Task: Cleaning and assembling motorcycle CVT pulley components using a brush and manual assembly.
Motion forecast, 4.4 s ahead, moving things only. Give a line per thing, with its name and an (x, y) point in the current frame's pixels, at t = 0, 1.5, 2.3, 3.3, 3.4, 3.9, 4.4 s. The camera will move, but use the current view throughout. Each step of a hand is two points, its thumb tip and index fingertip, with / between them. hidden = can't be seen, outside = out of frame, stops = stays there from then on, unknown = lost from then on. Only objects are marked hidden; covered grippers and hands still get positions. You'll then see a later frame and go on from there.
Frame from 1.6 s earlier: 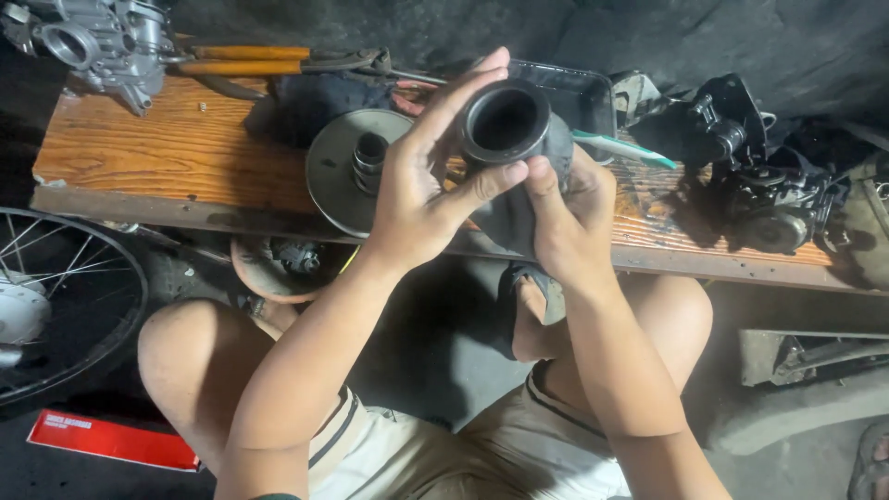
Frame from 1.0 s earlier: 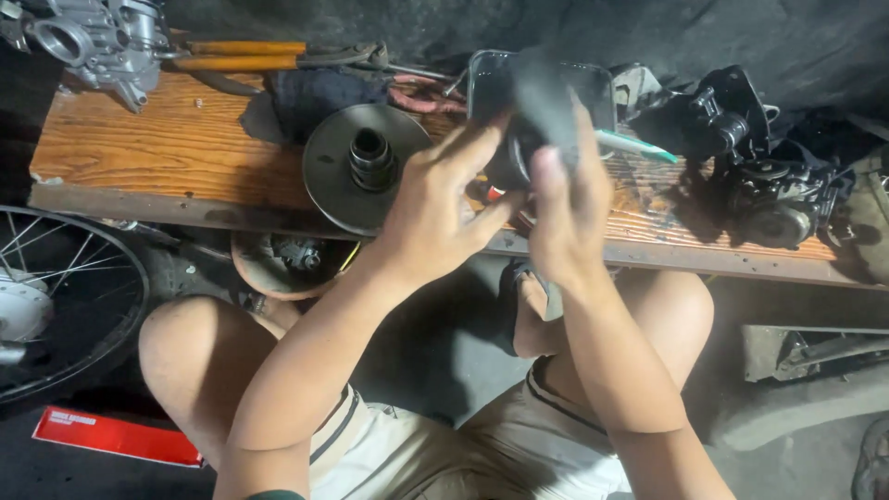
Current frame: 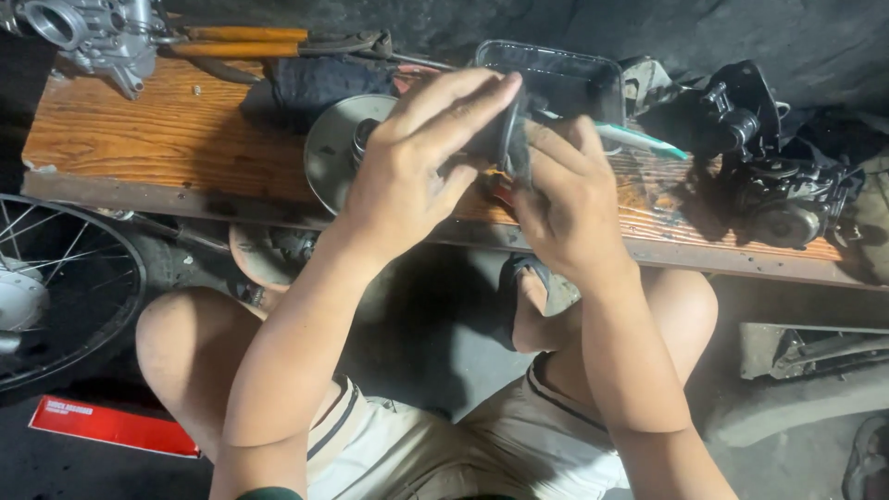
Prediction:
black cylindrical spring seat sleeve: (497, 136) (427, 108) (393, 94) (371, 137) (371, 138) (369, 144) (372, 155)
gray cleaning rag: (525, 146) hidden hidden (266, 76) stops
left hand: (471, 163)/(518, 86) (444, 145)/(431, 95) (245, 56)/(193, 4) (364, 180)/(358, 89) (362, 185)/(359, 95) (357, 179)/(357, 104) (363, 182)/(348, 119)
right hand: (524, 192)/(499, 155) (427, 161)/(475, 89) (393, 126)/(420, 47) (384, 176)/(371, 92) (384, 185)/(369, 95) (378, 189)/(367, 102) (393, 185)/(365, 116)

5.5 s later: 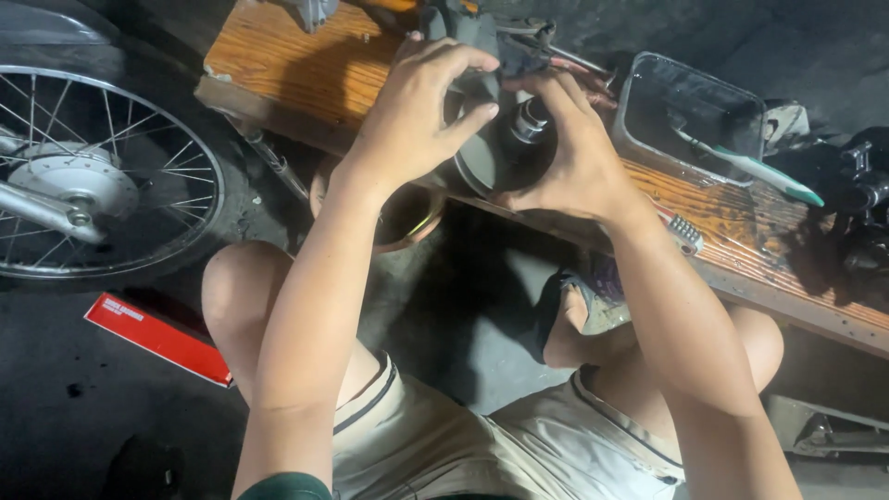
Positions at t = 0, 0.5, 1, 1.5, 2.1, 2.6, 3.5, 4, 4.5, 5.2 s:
black cylindrical spring seat sleeve: (524, 132) (638, 111) (672, 164) (686, 170) (703, 179) (721, 177) (672, 162) (656, 158) (651, 156) (708, 165)
metal CVT pulley assembly: (507, 136) (600, 105) (640, 149) (675, 154) (670, 155) (676, 154) (633, 147) (619, 146) (613, 147) (661, 151)
left hand: (483, 106)/(493, 66) (582, 195)/(571, 35) (617, 228)/(649, 43) (641, 256)/(683, 43) (616, 224)/(663, 73) (608, 240)/(664, 66) (594, 197)/(638, 90) (584, 208)/(621, 80) (579, 219)/(620, 71) (616, 232)/(627, 61)
right hand: (502, 200)/(510, 86) (578, 188)/(667, 68) (587, 273)/(794, 58) (643, 255)/(737, 60) (593, 279)/(727, 70) (596, 271)/(725, 75) (651, 209)/(706, 137) (630, 202)/(681, 133) (632, 205)/(672, 135) (628, 248)/(702, 135)

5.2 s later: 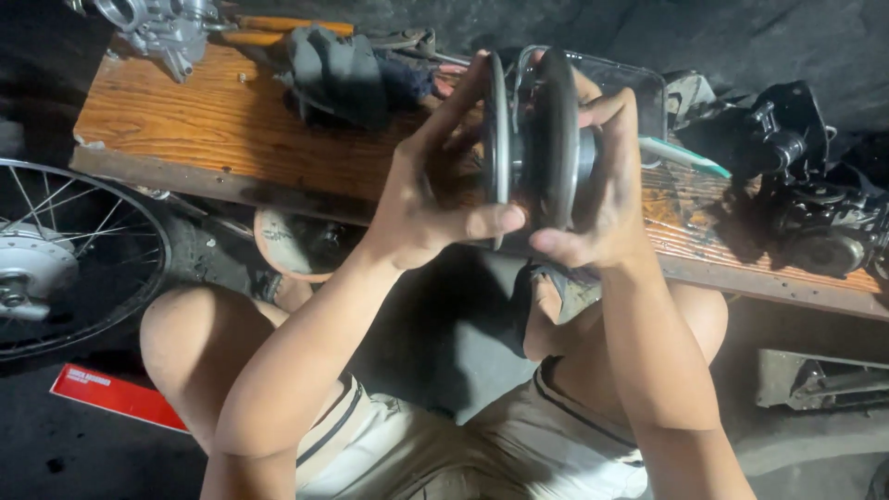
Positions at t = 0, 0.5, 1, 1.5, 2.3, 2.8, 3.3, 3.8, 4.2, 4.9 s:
black cylindrical spring seat sleeve: (585, 153) (595, 145) (591, 148) (594, 151) (572, 172) (600, 160) (507, 165) (357, 81) (382, 95) (427, 58)
metal CVT pulley assembly: (532, 150) (535, 142) (531, 145) (539, 142) (527, 159) (540, 153) (479, 167) (342, 109) (357, 125) (407, 114)
left hand: (517, 232)/(487, 64) (521, 231)/(489, 53) (515, 236)/(489, 52) (508, 232)/(506, 65) (512, 249)/(526, 91) (515, 255)/(495, 63) (430, 142)/(478, 82) (226, 90)/(312, 28) (298, 109)/(336, 41) (333, 115)/(395, 47)
right hand: (531, 246)/(575, 124) (547, 244)/(576, 133) (541, 247)/(575, 133) (525, 263)/(567, 137) (519, 277)/(562, 146) (539, 262)/(574, 136) (494, 282)/(559, 72) (428, 221)/outside (428, 208)/outside (463, 142)/outside

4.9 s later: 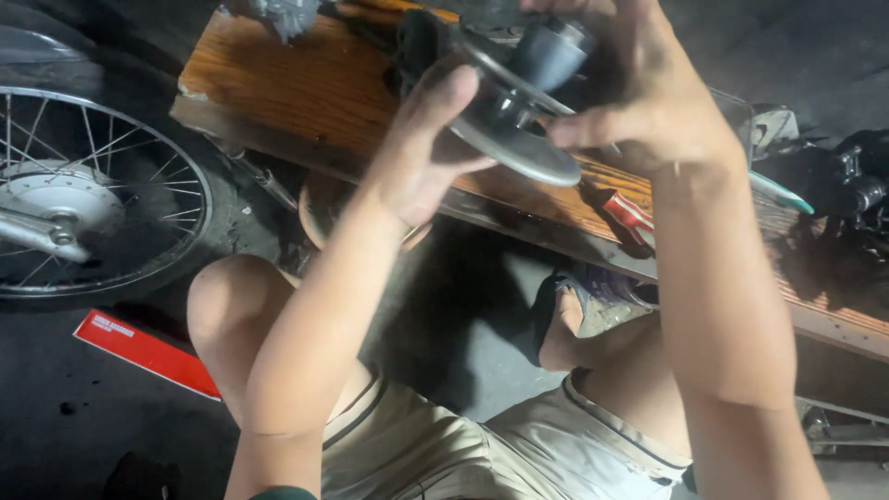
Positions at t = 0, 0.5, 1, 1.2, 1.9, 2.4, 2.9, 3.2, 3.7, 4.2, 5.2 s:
black cylindrical spring seat sleeve: (547, 56) (465, 76) (463, 65) (463, 62) (461, 49) (425, 108) hidden hidden hidden hidden hidden
gray cleaning rag: (420, 49) (420, 49) (420, 49) (420, 49) (420, 49) (463, 61) (506, 73) (493, 73) (534, 50) (494, 13) (481, 7)
metal CVT pulley assembly: (514, 108) (473, 132) (432, 89) (400, 57) (540, 76) (482, 106) (403, 67) (405, 67) (409, 70) (450, 102) (357, 57)
left hand: (456, 97)/(508, 43) (404, 165)/(458, 49) (345, 113)/(429, 47) (306, 96)/(384, 35) (453, 95)/(470, 42) (451, 174)/(446, 21) (351, 108)/(392, 33) (381, 117)/(388, 15) (338, 109)/(404, 28) (382, 127)/(450, 64) (280, 98)/(341, 2)
right hand: (562, 144)/outside (490, 160)/(446, 40) (426, 43)/(440, 23) (444, 114)/outside (496, 187)/(606, 1) (492, 214)/outside (502, 95)/(485, 45) (493, 78)/(491, 65) (567, 17)/(560, 17) (527, 44)/outside outside

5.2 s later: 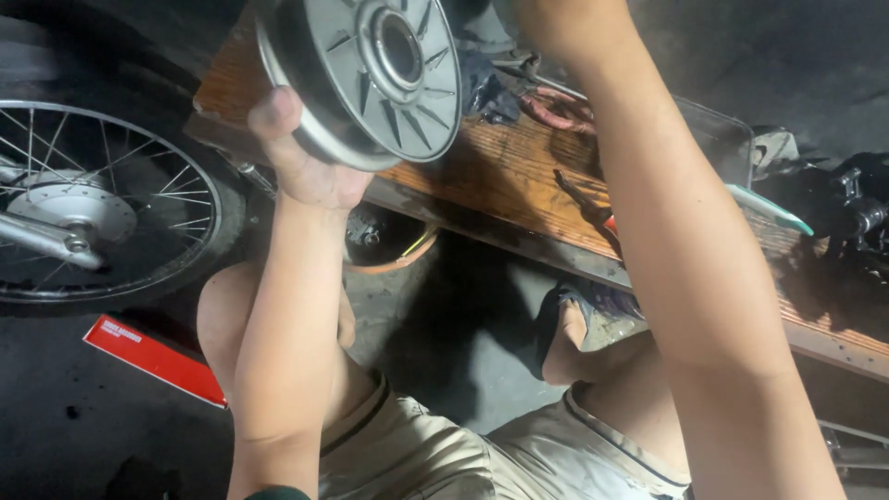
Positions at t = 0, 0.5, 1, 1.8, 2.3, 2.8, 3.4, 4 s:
black cylindrical spring seat sleeve: hidden hidden hidden hidden hidden hidden (564, 240) (642, 248)
gray cleaning rag: (486, 21) (497, 51) (684, 213) (630, 275) (622, 268) (665, 290) (608, 326) (605, 333)
metal CVT pulley assembly: (364, 69) (450, 98) (597, 169) (585, 211) (578, 229) (602, 216) (604, 222) (672, 222)
left hand: (289, 107)/(349, 18) (389, 126)/(444, 75) (541, 168)/(590, 152) (534, 245)/(568, 190) (512, 242)/(568, 204) (607, 261)/(567, 164) (645, 295)/(545, 167) (643, 264)/(619, 174)
right hand: outside (582, 76)/(574, 52) (728, 198)/(700, 199) (647, 285)/(637, 248) (633, 257)/(639, 242) (694, 274)/(696, 268) (647, 341)/(627, 268) (661, 299)/(683, 282)

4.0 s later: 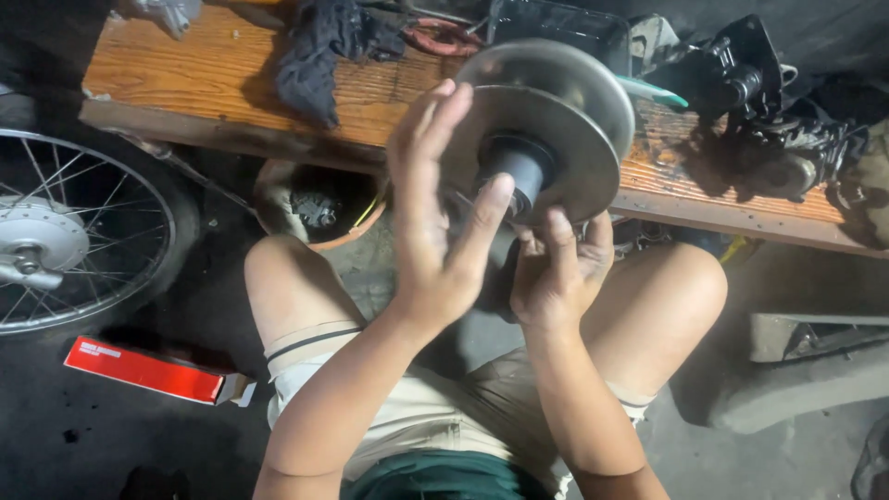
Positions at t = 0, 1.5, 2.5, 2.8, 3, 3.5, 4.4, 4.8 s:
gray cleaning rag: (507, 264) (530, 212) (540, 208) (539, 210) (542, 210) (498, 192) (601, 170) (525, 174)
metal CVT pulley assembly: (535, 136) (489, 178) (491, 193) (490, 192) (495, 184) (473, 155) (469, 170) (443, 184)
left hand: (503, 184)/(453, 93) (467, 208)/(480, 245) (497, 236)/(492, 239) (515, 220)/(493, 218) (514, 217)/(495, 214) (511, 207)/(496, 204) (512, 201)/(491, 198) (516, 216)/(495, 218)
right hand: (555, 219)/(571, 197) (535, 234)/(533, 220) (544, 220)/(538, 210) (541, 209)/(534, 204) (541, 206)/(532, 199) (505, 249)/(482, 228) (627, 204)/(608, 173) (512, 262)/(494, 212)

